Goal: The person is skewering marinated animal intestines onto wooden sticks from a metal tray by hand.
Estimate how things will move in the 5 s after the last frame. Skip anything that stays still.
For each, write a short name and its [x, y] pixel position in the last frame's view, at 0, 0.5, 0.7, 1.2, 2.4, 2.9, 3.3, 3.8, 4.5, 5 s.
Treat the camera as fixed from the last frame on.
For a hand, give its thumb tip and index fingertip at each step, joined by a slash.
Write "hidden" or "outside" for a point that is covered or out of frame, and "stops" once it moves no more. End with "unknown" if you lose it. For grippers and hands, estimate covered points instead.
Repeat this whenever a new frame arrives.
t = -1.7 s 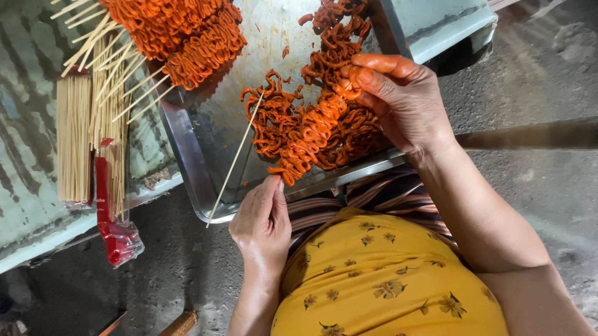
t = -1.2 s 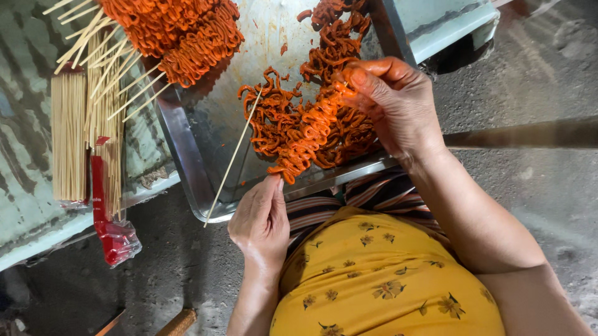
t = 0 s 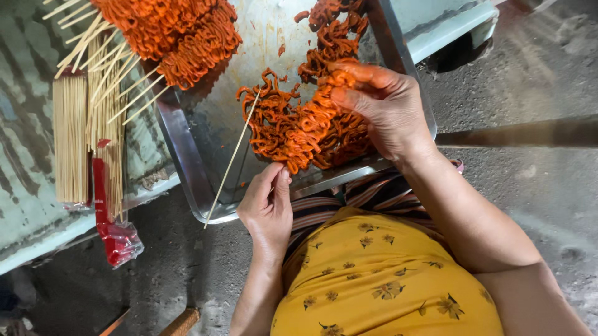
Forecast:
wooden skewer full of orange intestines: [315, 121] [317, 110] [319, 110] [323, 96] [281, 87] [302, 99] [314, 113] [319, 114] [234, 86] [189, 37]
left hand: [286, 170]/[282, 164] [282, 169]/[279, 162] [282, 167]/[279, 161] [283, 162]/[277, 156] [259, 168]/[267, 157] [268, 172]/[277, 163] [276, 174]/[283, 166] [279, 172]/[284, 165] [194, 149]/[196, 143] [146, 83]/[134, 75]
right hand: [342, 96]/[343, 67] [360, 85]/[341, 53] [322, 98]/[316, 71] [312, 143]/[304, 103] [355, 124]/[350, 103] [362, 119]/[360, 94] [355, 69]/[345, 50] [351, 76]/[351, 52] [367, 118]/[366, 97] [366, 118]/[369, 109]

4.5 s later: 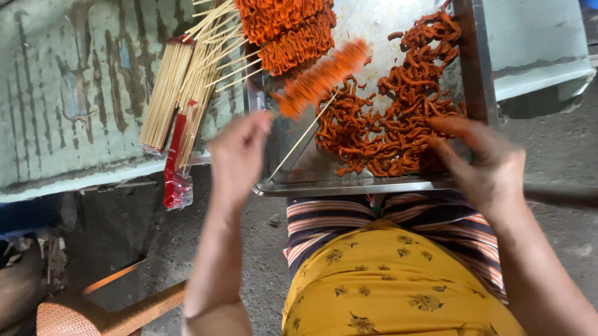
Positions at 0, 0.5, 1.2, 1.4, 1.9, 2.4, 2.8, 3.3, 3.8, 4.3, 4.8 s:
wooden skewer full of orange intestines: [320, 79] [287, 29] hidden hidden hidden hidden hidden hidden hidden hidden hidden
thin wooden skewer: [299, 142] [299, 142] [293, 122] [285, 112] [284, 111] [290, 114] [292, 115] [294, 123] [305, 127] [356, 148] [362, 152]
orange marinated intestine strand: hidden hidden hidden hidden hidden hidden [419, 119] [428, 116] [415, 130] [408, 122] [415, 128]
left hand: [265, 125]/[269, 120] [237, 59]/[230, 49] [285, 137]/[286, 128] [277, 135]/[276, 129] [277, 134]/[275, 127] [280, 136]/[278, 130] [280, 138]/[280, 132] [286, 139]/[284, 130] [293, 145]/[293, 135] [339, 163]/[340, 149] [346, 168]/[348, 154]
right hand: [433, 140]/[438, 120] [430, 140]/[436, 132] [418, 134]/[424, 127] [391, 135]/[396, 122] [362, 106]/[358, 97] [444, 105]/[444, 98] [448, 128]/[444, 107] [476, 118]/[480, 110] [430, 115]/[424, 104] [417, 109]/[415, 99] [420, 110]/[415, 99]

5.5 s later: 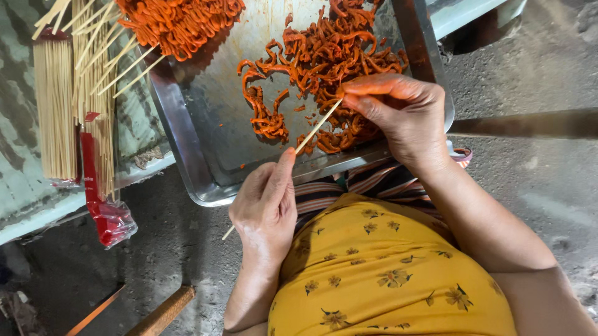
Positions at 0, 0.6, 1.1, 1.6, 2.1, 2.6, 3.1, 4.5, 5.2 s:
thin wooden skewer: [292, 157] [282, 151] [294, 149] [297, 151] [299, 152] [289, 151] [294, 154] [306, 148] [282, 147]
orange marinated intestine strand: [349, 101] [333, 98] [359, 83] [354, 94] [353, 95] [344, 89] [347, 94] [343, 109] [324, 103]
left hand: [286, 174]/[287, 152] [281, 161]/[276, 149] [288, 159]/[282, 149] [294, 158]/[290, 148] [293, 163]/[291, 148] [284, 156]/[282, 145] [293, 159]/[289, 147] [300, 159]/[298, 145] [277, 157]/[271, 147]
right hand: [344, 96]/[344, 79] [339, 118]/[339, 75] [379, 63]/[380, 52] [366, 74]/[360, 63] [363, 77]/[361, 64] [359, 78]/[347, 56] [357, 76]/[355, 64] [343, 97]/[345, 82] [370, 82]/[373, 70]

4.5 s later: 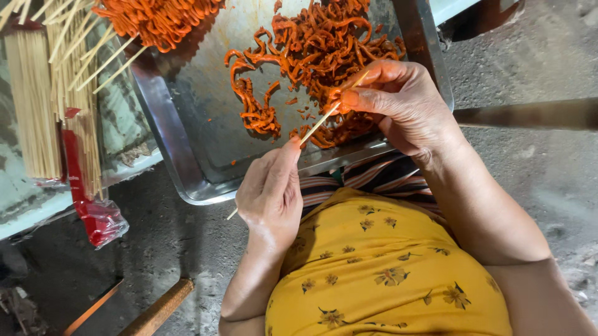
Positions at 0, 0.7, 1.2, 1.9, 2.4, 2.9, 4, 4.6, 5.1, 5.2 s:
thin wooden skewer: [301, 143] [275, 142] [289, 146] [288, 148] [291, 145] [289, 145] [291, 143] [289, 147] stops
orange marinated intestine strand: [338, 101] [318, 95] [339, 96] [339, 95] [339, 94] [339, 93] [335, 90] [331, 93] stops
left hand: [294, 154]/[291, 140] [271, 153]/[263, 143] [286, 153]/[280, 141] [285, 155]/[283, 140] [288, 151]/[282, 141] stops
right hand: [337, 88]/[340, 72] [365, 71]/[369, 58] [361, 57]/[350, 50] [353, 64]/[347, 50] [359, 50]/[348, 43] [358, 61]/[353, 49] [363, 56]/[350, 52] [351, 62]/[346, 44] [345, 70]/[341, 47] [344, 71]/[342, 46]

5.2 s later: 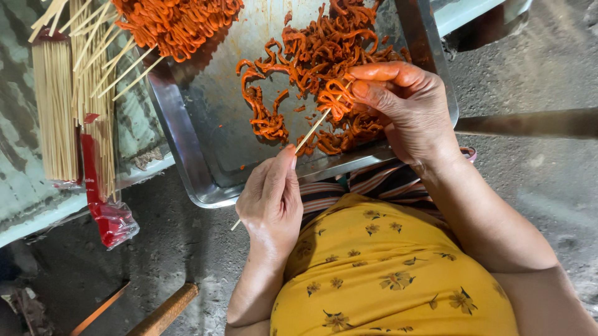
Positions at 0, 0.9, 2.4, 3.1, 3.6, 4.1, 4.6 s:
thin wooden skewer: [294, 152] [297, 158] [306, 137] [308, 115] [318, 115] [327, 116] [324, 128]
orange marinated intestine strand: [336, 99] [340, 100] [321, 92] [299, 130] [307, 133] [312, 133] [353, 95]
right hand: [352, 78]/[350, 55] [367, 92]/[361, 78] [345, 80]/[328, 77] [379, 73]/[360, 49] [340, 126]/[333, 76] [303, 136]/[292, 87] [335, 92]/[337, 24]

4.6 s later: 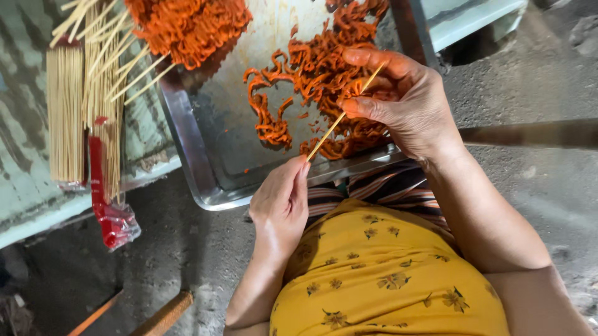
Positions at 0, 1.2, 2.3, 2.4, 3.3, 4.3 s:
thin wooden skewer: [328, 133] [325, 137] [320, 144] [318, 145] [330, 130] [278, 116]
orange marinated intestine strand: [356, 103] [358, 89] [356, 90] [355, 90] [344, 105] [273, 134]
left hand: [305, 166]/[300, 160] [306, 166]/[302, 156] [301, 170]/[298, 158] [301, 170]/[297, 158] [305, 164]/[303, 151] [268, 149]/[262, 139]
right hand: [340, 99]/[342, 41] [384, 79]/[374, 63] [378, 84]/[380, 68] [377, 88]/[378, 69] [364, 94]/[348, 88] [368, 135]/[366, 118]

